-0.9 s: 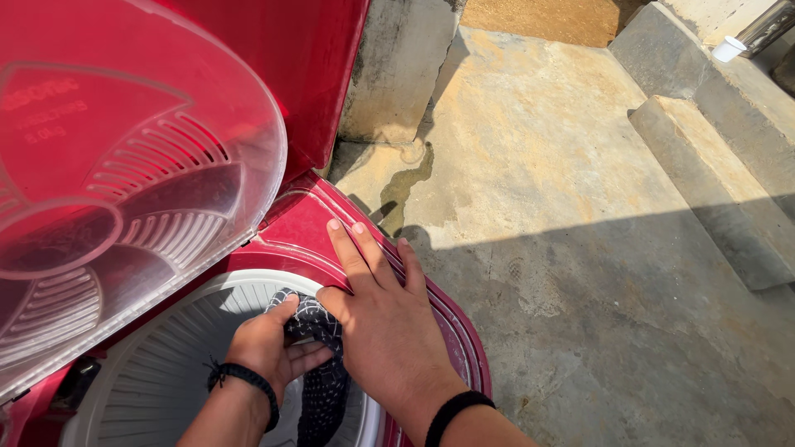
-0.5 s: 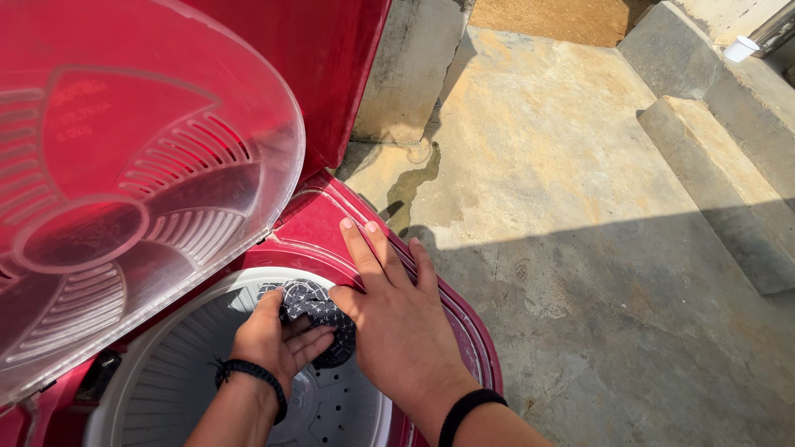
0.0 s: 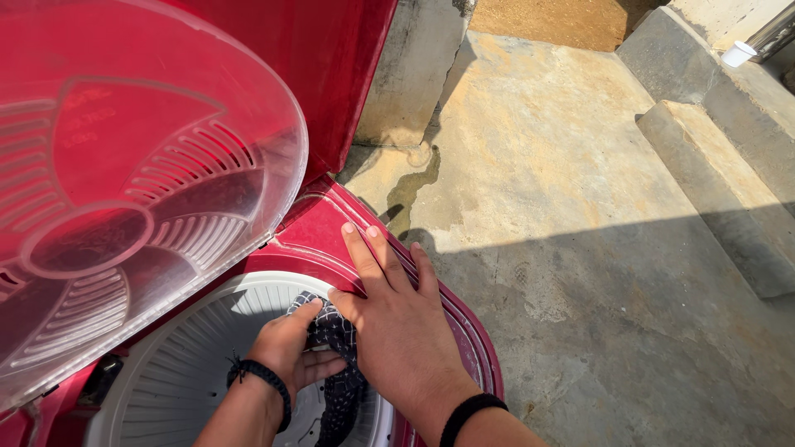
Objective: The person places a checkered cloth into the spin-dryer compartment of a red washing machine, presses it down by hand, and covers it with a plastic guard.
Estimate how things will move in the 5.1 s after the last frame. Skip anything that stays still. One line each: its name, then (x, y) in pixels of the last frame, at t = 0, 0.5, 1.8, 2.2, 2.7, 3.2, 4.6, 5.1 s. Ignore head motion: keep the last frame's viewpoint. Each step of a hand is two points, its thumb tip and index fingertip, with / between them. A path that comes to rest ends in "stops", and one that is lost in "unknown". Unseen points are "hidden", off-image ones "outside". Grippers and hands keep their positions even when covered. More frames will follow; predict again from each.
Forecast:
dark checkered cloth: (332, 344) (340, 349) (347, 375) (314, 336) (325, 356) (342, 392) (348, 368) (287, 308)
left hand: (315, 302)/(329, 320) (333, 312)/(340, 331) (348, 333)/(337, 343) (288, 305)/(289, 292) (303, 303)/(314, 295) (349, 327)/(359, 332) (353, 333)/(350, 331) (270, 293)/(269, 302)
right hand: (362, 326)/(332, 298) (362, 325)/(335, 300) (363, 327)/(350, 308) (363, 326)/(351, 302) (363, 325)/(350, 305) (359, 323)/(358, 329) (353, 321)/(356, 322) (358, 323)/(349, 311)

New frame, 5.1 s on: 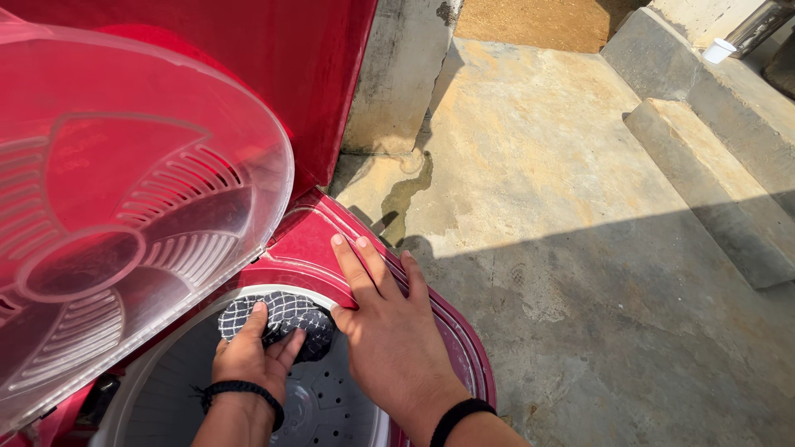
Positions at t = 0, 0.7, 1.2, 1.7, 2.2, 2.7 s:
dark checkered cloth: (281, 320) (293, 329) (312, 331) (315, 361) (324, 361) (348, 408)
left hand: (263, 306)/(263, 314) (268, 307)/(261, 321) (306, 303)/(303, 308) (285, 330)/(290, 317) (291, 305)/(301, 302) (353, 341)/(364, 339)
right hand: (351, 333)/(341, 321) (349, 336)/(341, 325) (353, 339)/(350, 334) (343, 334)/(349, 338) (346, 332)/(337, 322) (347, 334)/(335, 319)

